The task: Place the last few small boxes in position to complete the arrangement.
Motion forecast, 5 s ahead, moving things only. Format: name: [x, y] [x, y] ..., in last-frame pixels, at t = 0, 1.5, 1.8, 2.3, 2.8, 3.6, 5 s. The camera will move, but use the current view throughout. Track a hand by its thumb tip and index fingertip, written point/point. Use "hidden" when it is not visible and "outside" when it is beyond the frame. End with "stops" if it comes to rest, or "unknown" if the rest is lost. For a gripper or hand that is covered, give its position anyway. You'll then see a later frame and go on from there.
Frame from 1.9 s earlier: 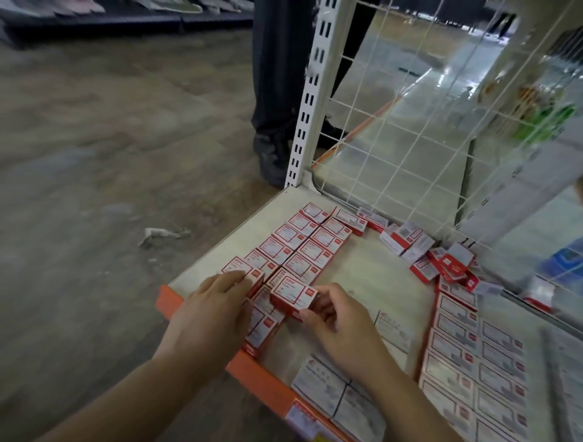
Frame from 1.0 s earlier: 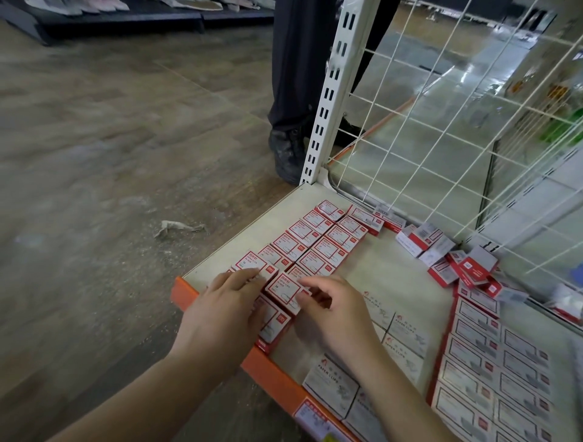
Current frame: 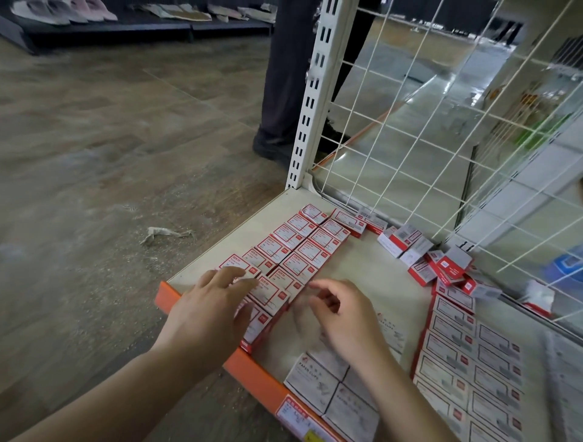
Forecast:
red and white paper clip box: [455, 262] [462, 263] [458, 263] [456, 305] [446, 335] [440, 334] [429, 337]
left hand: [261, 289]/[271, 257] [401, 296]/[390, 304] [399, 293]/[395, 292] [389, 292]/[387, 277] [404, 297]/[408, 307] [403, 314]/[401, 294] [388, 311]/[384, 283]
right hand: [308, 291]/[304, 274] [450, 267]/[464, 252] [443, 270]/[457, 256] [428, 317]/[443, 280] [413, 353]/[437, 307] [418, 332]/[420, 316] [423, 320]/[411, 296]

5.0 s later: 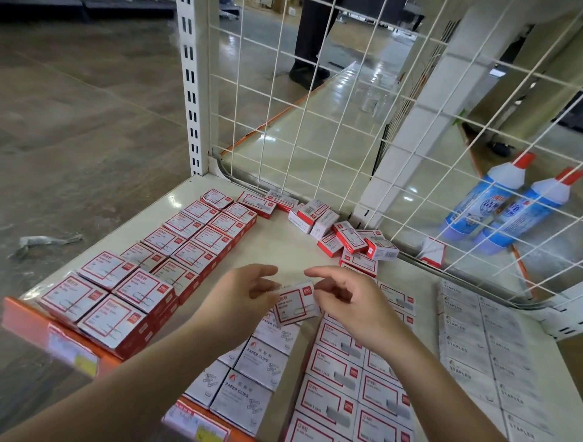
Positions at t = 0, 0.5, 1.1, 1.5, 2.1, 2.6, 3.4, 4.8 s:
red and white paper clip box: [296, 303] [293, 282] [283, 286] [266, 275] [194, 249] [158, 239] [147, 246] [138, 249]
left hand: [278, 285]/[277, 258] [275, 282]/[278, 260] [264, 284]/[272, 264] [234, 263]/[240, 239] [130, 263]/[147, 245] [135, 262]/[138, 262] [132, 271]/[133, 264] [183, 277]/[190, 261]
right hand: [312, 288]/[299, 267] [303, 292]/[304, 266] [287, 308]/[295, 278] [276, 289]/[281, 260] [204, 256]/[210, 235] [169, 240]/[173, 223] [155, 244]/[161, 226] [236, 248]/[228, 239]

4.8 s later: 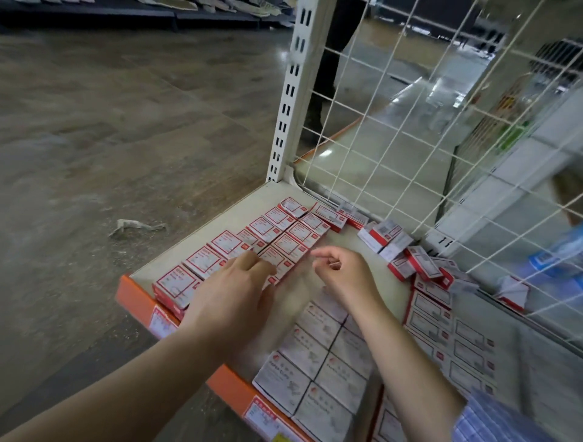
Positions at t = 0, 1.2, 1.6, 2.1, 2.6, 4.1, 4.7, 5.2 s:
red and white staples box: [423, 262] [424, 263] [423, 267] [423, 279] [412, 319] [406, 315] [411, 329] [422, 332]
left hand: [276, 282]/[280, 267] [384, 298]/[378, 299] [380, 293]/[382, 284] [387, 295]/[384, 273] [386, 286]/[377, 313] [380, 307]/[389, 298] [388, 318]/[392, 300] [394, 321]/[392, 290]
right hand: [316, 260]/[308, 249] [423, 272]/[425, 274] [419, 277]/[423, 276] [424, 293]/[437, 282] [417, 339]/[433, 312] [424, 324]/[432, 311] [424, 348]/[430, 310] [434, 354]/[441, 316]

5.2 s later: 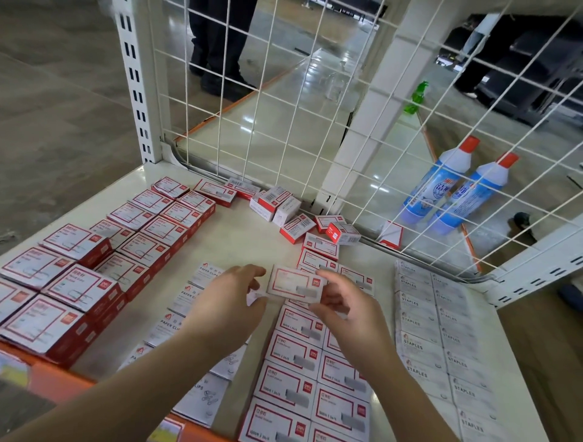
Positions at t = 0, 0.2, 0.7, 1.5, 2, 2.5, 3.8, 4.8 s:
red and white staples box: [296, 285] [325, 286] [375, 266] [359, 262] stops
red and white paper clip box: [343, 233] [343, 233] [343, 233] [343, 233] [343, 233] [343, 233] [342, 239] [277, 294]
left hand: [268, 282]/[268, 253] [285, 281]/[285, 253] [336, 289]/[343, 260] [340, 291]/[354, 266] [343, 291]/[355, 266] [321, 277]/[326, 252] [284, 253]/[289, 240] [269, 270]/[270, 275]
right hand: [308, 303]/[311, 267] [333, 303]/[336, 273] [383, 280]/[378, 273] [364, 269]/[363, 257] [365, 267]/[359, 260] [357, 259]/[363, 241] [335, 248]/[345, 242] [284, 314]/[283, 264]

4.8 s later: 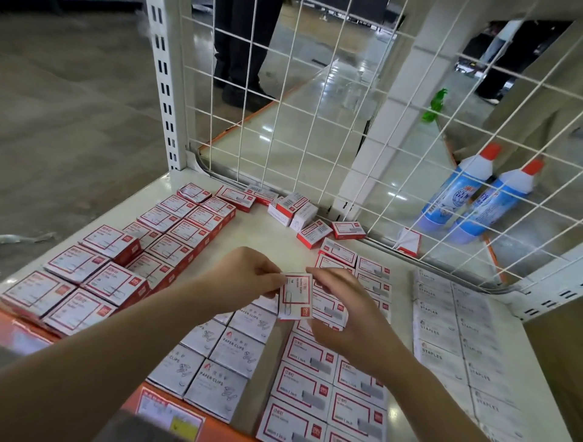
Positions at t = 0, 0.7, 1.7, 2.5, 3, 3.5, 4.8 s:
red and white paper clip box: [295, 296] [301, 276] [294, 280] [261, 255] [248, 226] [242, 197] [202, 179]
left hand: [287, 272]/[288, 277] [284, 266]/[281, 269] [272, 274]/[279, 253] [222, 245]/[236, 222] [169, 230]/[179, 219] [176, 200]/[188, 191] [190, 200]/[202, 199]
right hand: [302, 316]/[302, 267] [296, 296]/[308, 269] [295, 300]/[307, 278] [257, 271]/[273, 251] [251, 241]/[260, 230] [250, 203]/[259, 195] [212, 184]/[214, 176]

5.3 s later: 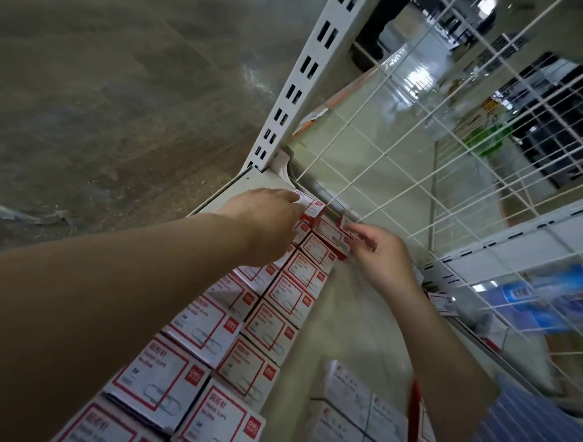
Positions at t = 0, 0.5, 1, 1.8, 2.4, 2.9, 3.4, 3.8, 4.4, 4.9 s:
red and white staples box: [332, 235] [330, 234] [347, 253] hidden hidden [348, 252] [347, 252] [370, 254] [380, 297] [392, 325]
left hand: [303, 218]/[314, 190] [307, 224]/[318, 203] [307, 231]/[318, 206] [297, 223]/[300, 211] [296, 226]/[301, 214] [326, 271]/[341, 244] [324, 281]/[338, 250] [328, 280]/[339, 253] [370, 279]/[359, 274] [376, 298]/[372, 295]
right hand: [348, 236]/[343, 219] [342, 255]/[337, 238] [361, 266]/[355, 256] [315, 211]/[313, 196] [312, 212]/[308, 197] [360, 258]/[354, 244] [353, 268]/[353, 253] [376, 272]/[383, 244] [388, 313]/[395, 276] [399, 343]/[404, 301]

